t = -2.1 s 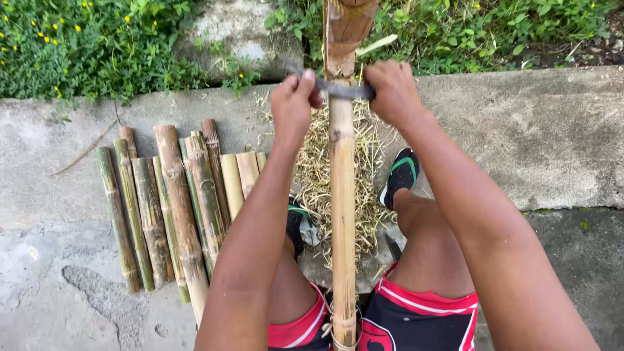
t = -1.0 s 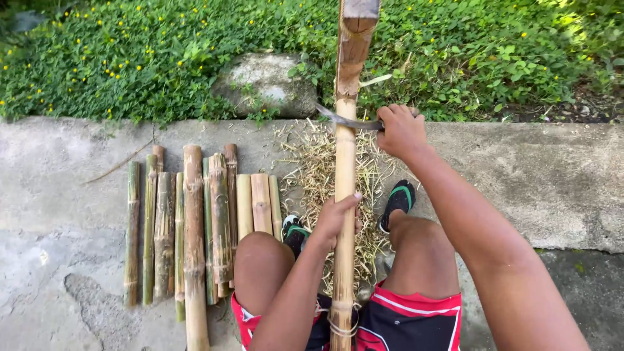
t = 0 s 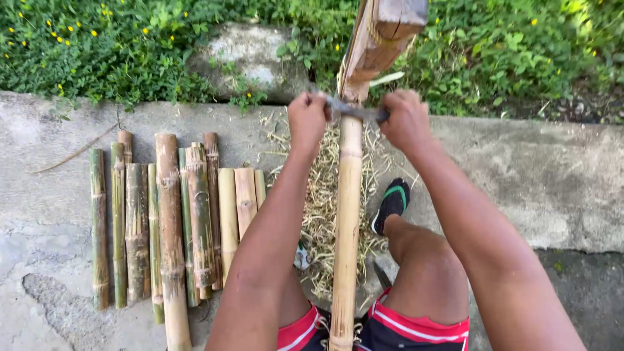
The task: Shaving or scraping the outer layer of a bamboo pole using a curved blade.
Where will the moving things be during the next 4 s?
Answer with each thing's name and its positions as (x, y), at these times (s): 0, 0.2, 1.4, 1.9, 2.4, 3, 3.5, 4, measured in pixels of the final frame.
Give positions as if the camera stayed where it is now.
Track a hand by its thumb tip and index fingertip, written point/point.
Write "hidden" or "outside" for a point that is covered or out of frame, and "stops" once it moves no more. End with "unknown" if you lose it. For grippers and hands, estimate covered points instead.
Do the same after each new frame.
curved metal blade: (355, 112) (357, 124) (359, 119) (361, 119) (359, 130) (360, 110) (359, 114) (354, 125)
left hand: (320, 94)/(325, 105) (323, 111)/(328, 122) (324, 109)/(331, 111) (325, 115)/(329, 120) (329, 115)/(329, 126) (332, 86)/(335, 100) (326, 93)/(330, 107) (318, 109)/(322, 119)
right hand: (383, 117)/(385, 113) (379, 119)/(388, 120) (396, 110)/(396, 108) (397, 110)/(398, 105) (374, 132)/(380, 131) (377, 106)/(385, 106) (377, 108)/(382, 109) (376, 118)/(382, 119)

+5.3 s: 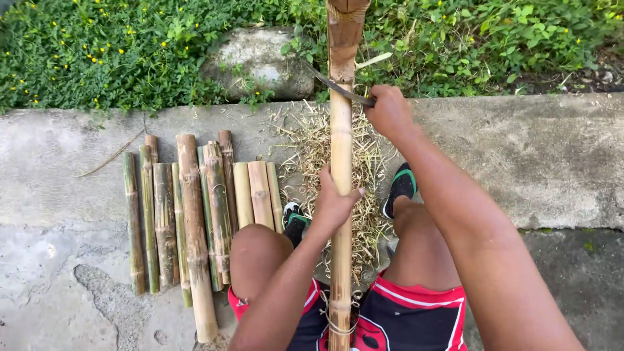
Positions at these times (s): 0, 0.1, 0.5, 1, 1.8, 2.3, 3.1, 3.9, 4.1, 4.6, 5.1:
curved metal blade: (347, 94) (345, 96) (347, 120) (346, 88) (345, 92) (349, 91) (352, 112) (350, 88) (351, 99) (348, 95) (350, 101)
left hand: (364, 190)/(330, 162) (358, 185)/(339, 167) (318, 130)/(317, 138) (311, 81)/(317, 86) (312, 90)/(317, 98) (315, 89)/(322, 95) (326, 120)/(323, 130) (319, 83)/(325, 89) (319, 94)/(325, 97) stops
right hand: (368, 106)/(373, 100) (365, 108)/(373, 104) (378, 120)/(379, 110) (377, 84)/(379, 81) (376, 83)/(380, 82) (381, 85)/(381, 80) (384, 109)/(383, 103) (381, 85)/(383, 85) (383, 93)/(383, 87) (384, 82)/(384, 82) (385, 91)/(387, 91)

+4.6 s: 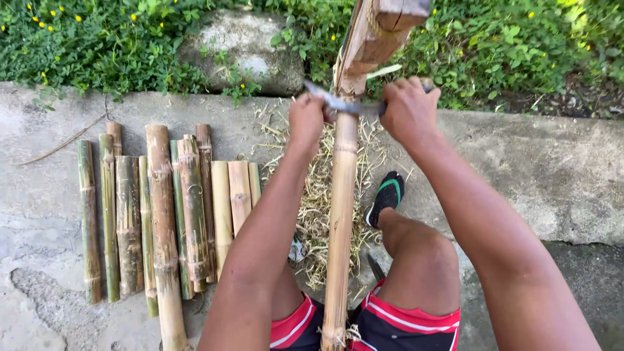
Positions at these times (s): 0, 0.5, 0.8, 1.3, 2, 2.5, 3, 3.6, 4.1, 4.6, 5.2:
curved metal blade: (353, 107) (355, 114) (356, 109) (351, 98) (351, 102) (353, 96) (356, 126) (355, 121) (358, 126) (362, 104) (361, 89)
left hand: (321, 96)/(326, 105) (324, 101)/(329, 109) (325, 88)/(332, 102) (320, 88)/(327, 99) (317, 88)/(325, 99) (361, 200)/(337, 173) (323, 111)/(322, 126) (323, 104)/(332, 113) (330, 102)/(336, 117) (332, 79)/(337, 97) (352, 121)/(335, 111)
right hand: (391, 99)/(391, 99) (391, 108)/(393, 108) (376, 107)/(382, 109) (381, 98)/(384, 97) (379, 107)/(382, 102) (379, 111)/(380, 105) (387, 129)/(389, 121) (388, 117)/(390, 116) (379, 127)/(385, 123) (381, 104)/(386, 103) (375, 103)/(383, 102)

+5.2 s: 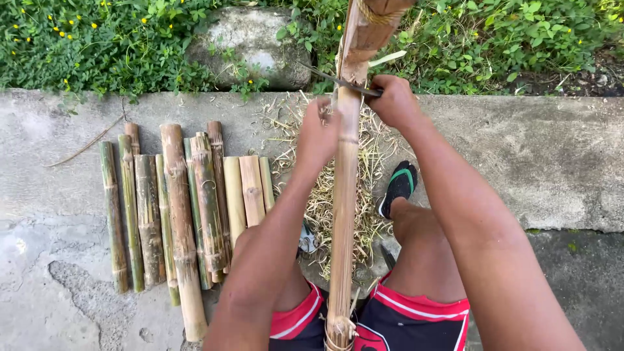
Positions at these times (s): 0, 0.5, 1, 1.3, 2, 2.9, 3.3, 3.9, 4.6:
curved metal blade: (351, 86) (350, 114) (351, 106) (351, 104) (351, 108) (351, 99) (350, 99) (358, 94) (353, 126)
left hand: (341, 115)/(325, 108) (353, 183)/(347, 172) (318, 91)/(325, 102) (319, 92)/(325, 98) (323, 89)/(329, 101) (321, 82)/(328, 92) (320, 82)/(325, 95) (373, 195)/(330, 160) (320, 111)/(326, 124)
right hand: (365, 99)/(373, 96) (374, 114)/(378, 110) (380, 107)/(381, 101) (373, 103)/(380, 104) (371, 113)/(378, 110) (379, 99)/(381, 95) (375, 100)/(379, 95) (369, 107)/(374, 103) (382, 124)/(384, 117)

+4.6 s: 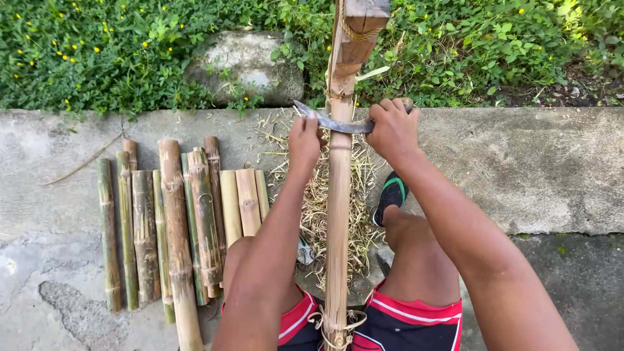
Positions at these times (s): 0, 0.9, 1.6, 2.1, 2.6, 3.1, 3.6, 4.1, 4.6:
curved metal blade: (344, 128) (340, 114) (344, 103) (348, 107) (349, 115) (348, 112) (343, 113) (349, 102) (346, 108)
left hand: (312, 114)/(318, 126) (308, 104)/(318, 112) (312, 84)/(319, 95) (316, 85)/(324, 101) (322, 100)/(330, 109) (318, 90)/(327, 106) (310, 104)/(319, 116) (314, 86)/(324, 98) (356, 201)/(343, 185)
right hand: (372, 125)/(374, 119) (375, 109)/(374, 106) (370, 101)/(372, 98) (366, 102)/(372, 102) (367, 113)/(372, 113) (368, 108)/(372, 106) (374, 108)/(377, 107) (373, 104)/(375, 97) (368, 116)/(373, 114)

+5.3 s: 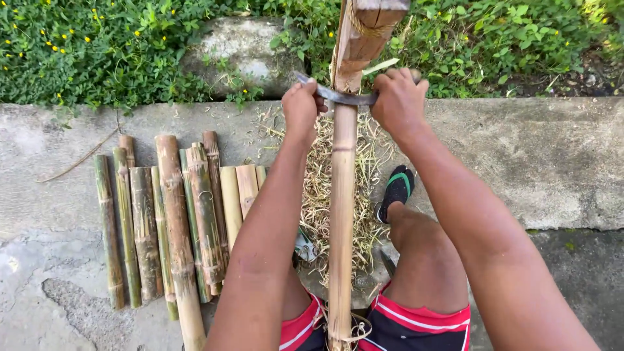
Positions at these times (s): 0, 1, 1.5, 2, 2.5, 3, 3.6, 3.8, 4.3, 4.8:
long shaved bamboo pole: (342, 223) (342, 223) (342, 223) (342, 223) (342, 223) (338, 221) (339, 219) (339, 219) (339, 219) (336, 237)
left hand: (311, 77)/(320, 86) (308, 91)/(318, 101) (317, 84)/(325, 97) (319, 79)/(325, 98) (323, 93)/(333, 103) (359, 170)/(338, 147) (309, 91)/(316, 102) (308, 80)/(315, 91) (305, 83)/(314, 89) (354, 234)/(330, 200)
right hand: (379, 92)/(378, 89) (378, 104)/(379, 102) (368, 106)/(372, 105) (368, 100)/(372, 99) (369, 102)/(375, 99) (369, 106)/(374, 103) (381, 99)/(382, 95) (379, 96)/(379, 90) (381, 87)/(382, 86) (384, 105)/(381, 98)

